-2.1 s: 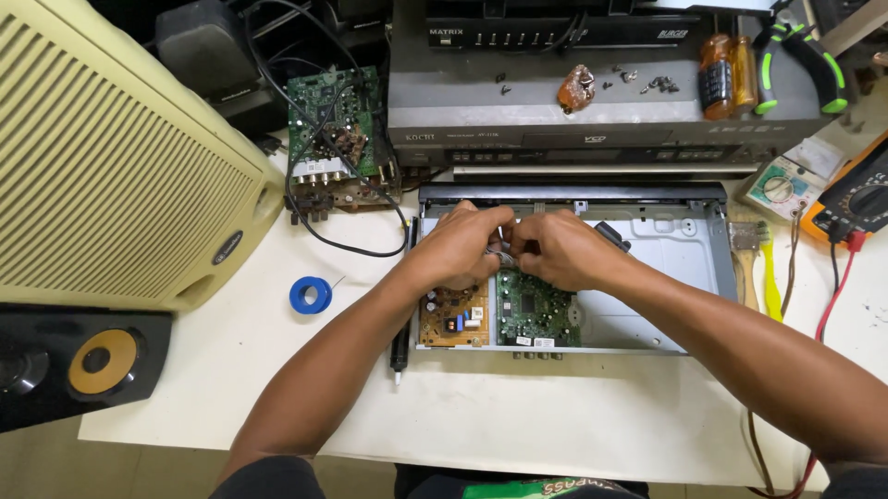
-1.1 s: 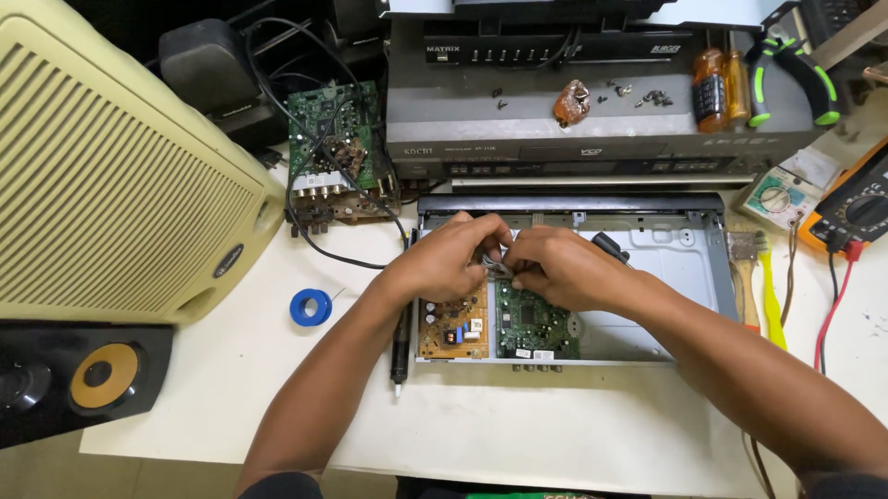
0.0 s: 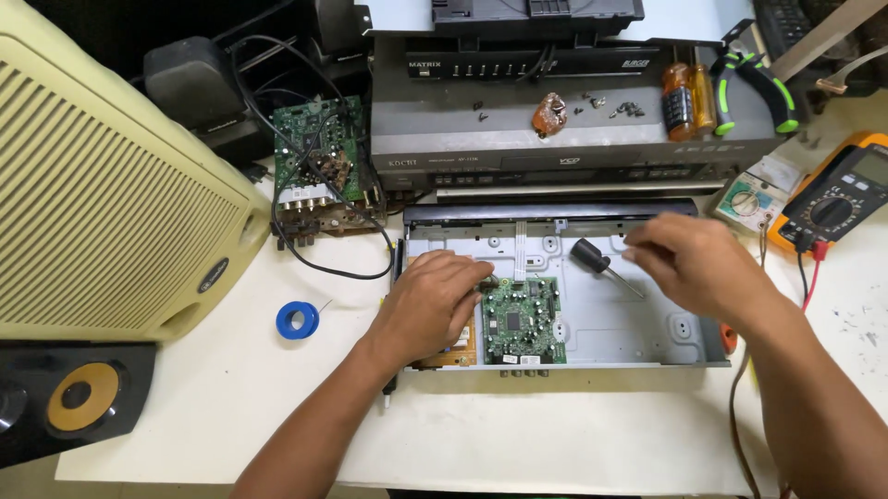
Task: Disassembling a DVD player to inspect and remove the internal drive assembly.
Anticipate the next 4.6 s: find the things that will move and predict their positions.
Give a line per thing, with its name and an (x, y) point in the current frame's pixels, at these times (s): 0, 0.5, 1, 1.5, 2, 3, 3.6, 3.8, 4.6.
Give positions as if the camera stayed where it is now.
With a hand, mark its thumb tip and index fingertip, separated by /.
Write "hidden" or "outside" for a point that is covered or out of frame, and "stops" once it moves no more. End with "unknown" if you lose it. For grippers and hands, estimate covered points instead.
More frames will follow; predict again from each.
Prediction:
stubby black-handled screwdriver: (601, 265) (603, 257) (596, 270) (621, 270) (761, 108) (659, 40) (635, 270) (623, 270) (634, 282)
black DVD drive assembly: (534, 14) (534, 14) (534, 14) (534, 14) (534, 14) outside (512, 243) (505, 244) (551, 277)
left hand: (474, 293)/(489, 272) (477, 292)/(489, 265) (474, 290)/(488, 266) (479, 294)/(490, 266) (481, 293)/(490, 267) (480, 295)/(489, 266) (433, 294)/(440, 227) (457, 288)/(454, 239) (495, 327)/(507, 286)
right hand: (629, 254)/(630, 247) (624, 273)/(629, 270) (627, 280)/(620, 273) (639, 269)/(637, 261) (710, 54)/(709, 74) outside (614, 238)/(617, 234) (607, 238)/(607, 240) (605, 236)/(618, 230)

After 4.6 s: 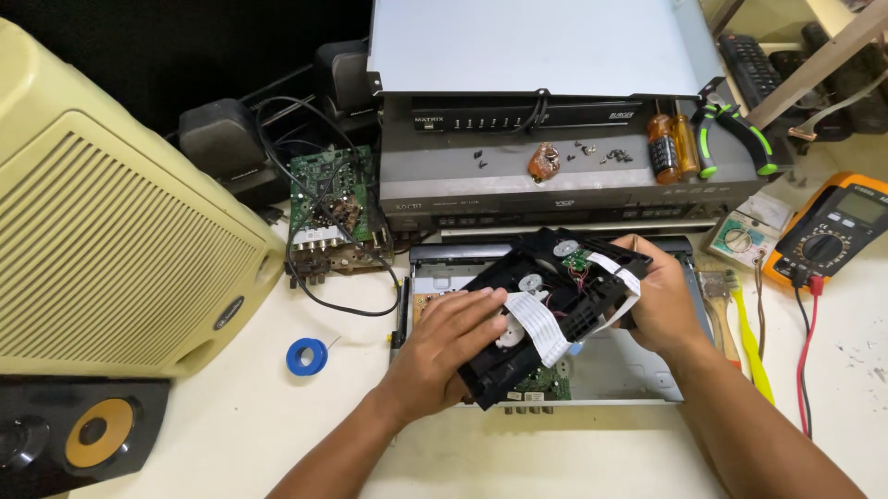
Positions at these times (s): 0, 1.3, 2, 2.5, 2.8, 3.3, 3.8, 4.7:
stubby black-handled screwdriver: (627, 316) (629, 304) (618, 323) (626, 295) stops
black DVD drive assembly: (544, 312) (514, 260) (516, 267) (517, 278) stops
left hand: (492, 360)/(501, 320) (453, 321)/(434, 260) (457, 321)/(438, 263) (459, 319)/(438, 261) (460, 316)/(441, 260) (460, 318)/(440, 260) (457, 321)/(434, 259) (465, 359)/(425, 265)
right hand: (599, 272)/(610, 266) (605, 287)/(600, 266) (583, 296)/(581, 278) (597, 288)/(596, 284) (601, 287)/(601, 289) (602, 287)/(602, 286) (599, 289)/(597, 287) (600, 276)/(591, 272)

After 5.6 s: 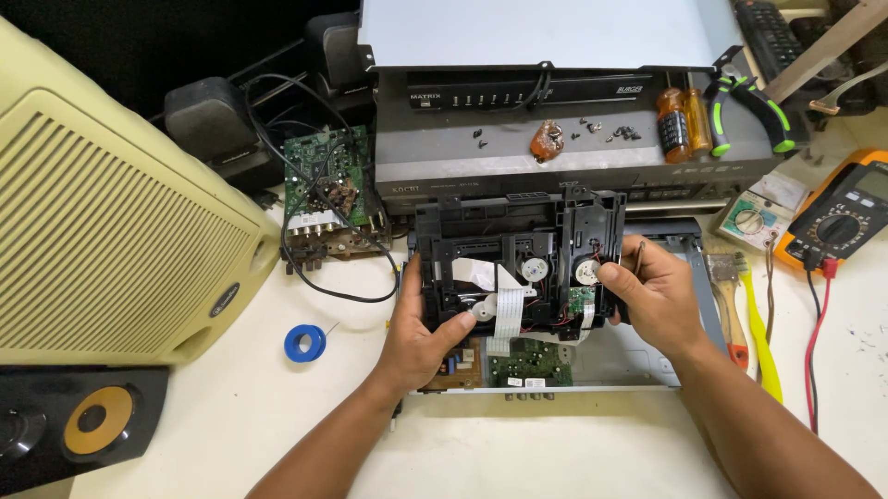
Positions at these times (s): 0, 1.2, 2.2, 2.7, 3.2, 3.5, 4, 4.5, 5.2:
stubby black-handled screwdriver: (633, 279) (616, 300) (622, 279) (630, 280) (638, 280) (625, 299) (634, 282) (630, 294) (626, 287)
black DVD drive assembly: (518, 265) (508, 258) (512, 255) (520, 321) (512, 284) (499, 257) stops
left hand: (459, 317)/(427, 244) (452, 303)/(418, 234) (444, 310)/(425, 246) (403, 280)/(433, 234) (425, 295)/(414, 237) (432, 297)/(415, 237) (432, 299)/(426, 244) (441, 298)/(441, 267) (444, 300)/(447, 272)
right hand: (608, 268)/(601, 262) (586, 295)/(581, 234) (581, 291)/(594, 249) (584, 315)/(618, 284) (622, 253)/(630, 222) (634, 258)/(598, 248) (610, 259)/(606, 238) (614, 264)/(608, 233) (599, 281)/(608, 234)

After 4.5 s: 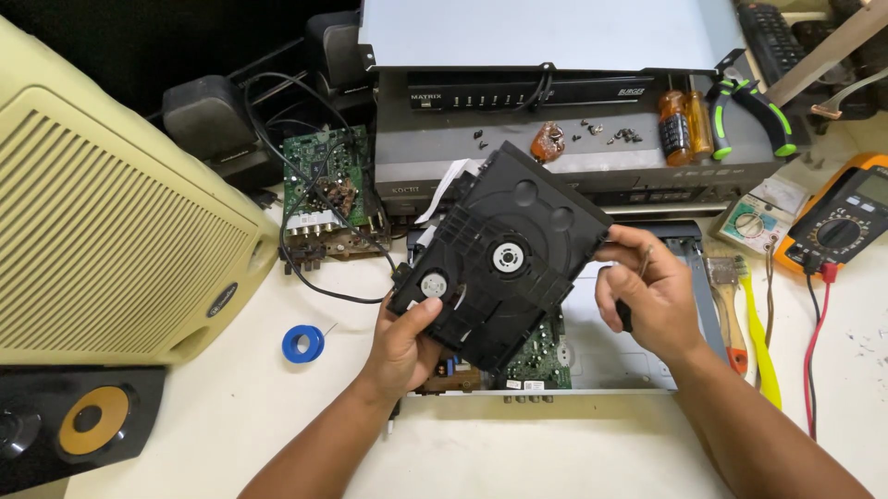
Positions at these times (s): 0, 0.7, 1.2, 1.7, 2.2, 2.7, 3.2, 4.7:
stubby black-handled screwdriver: (631, 297) (627, 289) (599, 283) (575, 302) (720, 291) (802, 175) (746, 106) (748, 113)
black DVD drive assembly: (499, 261) (506, 261) (468, 231) (428, 215) (445, 224) (461, 238) (467, 241) (615, 263)
left hand: (442, 299)/(442, 268) (445, 302)/(448, 273) (408, 291)/(414, 259) (374, 283)/(369, 249) (386, 283)/(388, 255) (397, 285)/(398, 255) (405, 288)/(409, 259) (546, 318)/(548, 269)
right hand: (615, 266)/(610, 235) (600, 283)/(609, 236) (585, 299)/(573, 257) (584, 321)/(577, 303) (709, 304)/(713, 295) (779, 167)/(817, 166) (735, 125)/(745, 98) (700, 286)/(705, 276)

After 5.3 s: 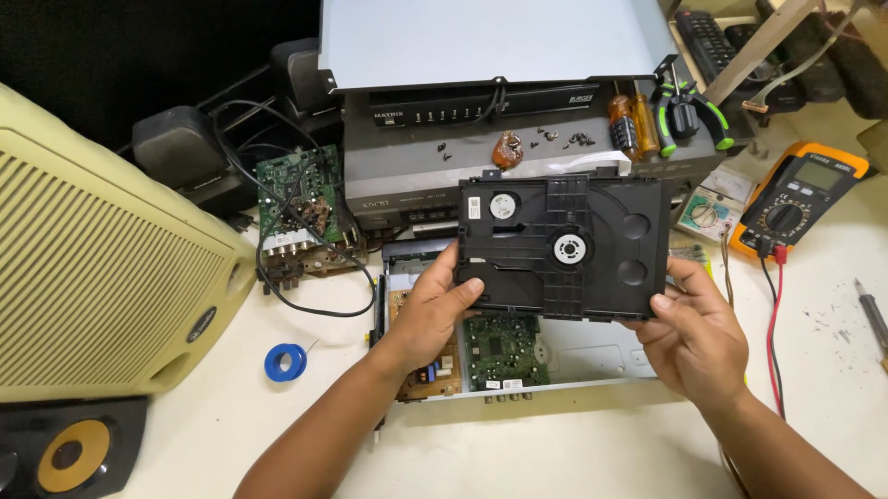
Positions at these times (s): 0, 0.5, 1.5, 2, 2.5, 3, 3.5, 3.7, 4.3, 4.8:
black DVD drive assembly: (561, 245) (553, 253) (567, 299) (569, 309) (558, 307) (532, 235) (532, 235) (531, 237) (534, 239) (538, 244)
left hand: (482, 283)/(486, 236) (469, 276)/(472, 239) (469, 274)/(473, 232) (471, 281)/(481, 237) (460, 269)/(469, 232) (454, 270)/(435, 212) (455, 277)/(440, 218) (440, 265)/(443, 218) (426, 257)/(433, 217) (447, 286)/(439, 220)
right hand: (660, 300)/(652, 266) (637, 324)/(639, 292) (681, 258)/(705, 205) (624, 306)/(603, 251) (635, 292)/(620, 257) (601, 314)/(597, 268) (620, 299)/(607, 255) (615, 304)/(607, 256) (616, 307)/(610, 262) (610, 313)/(612, 274)

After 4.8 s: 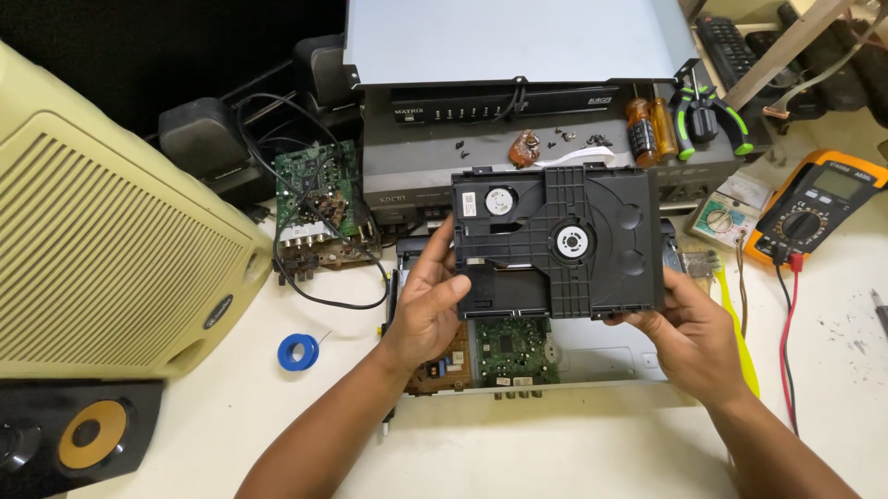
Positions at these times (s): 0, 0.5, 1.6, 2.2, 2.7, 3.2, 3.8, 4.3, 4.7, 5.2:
black DVD drive assembly: (555, 243) (559, 250) (645, 367) (624, 321) (631, 327) (629, 316) (624, 314) stops
left hand: (464, 281)/(457, 216) (470, 293)/(461, 219) (590, 324)/(561, 266) (574, 297)/(549, 272) (586, 297)/(568, 277) (580, 293)/(540, 254) (575, 292)/(541, 253) (578, 300)/(544, 263) (577, 300)/(540, 252) (575, 304)/(542, 254)
right hand: (625, 314)/(627, 276) (627, 321)/(630, 287) (677, 268)/(658, 271) (657, 384)/(664, 297) (660, 395)/(636, 367) (661, 384)/(633, 355) (649, 380)/(626, 352) (651, 382)/(627, 355) (659, 383)/(625, 358) (652, 390)/(620, 363)

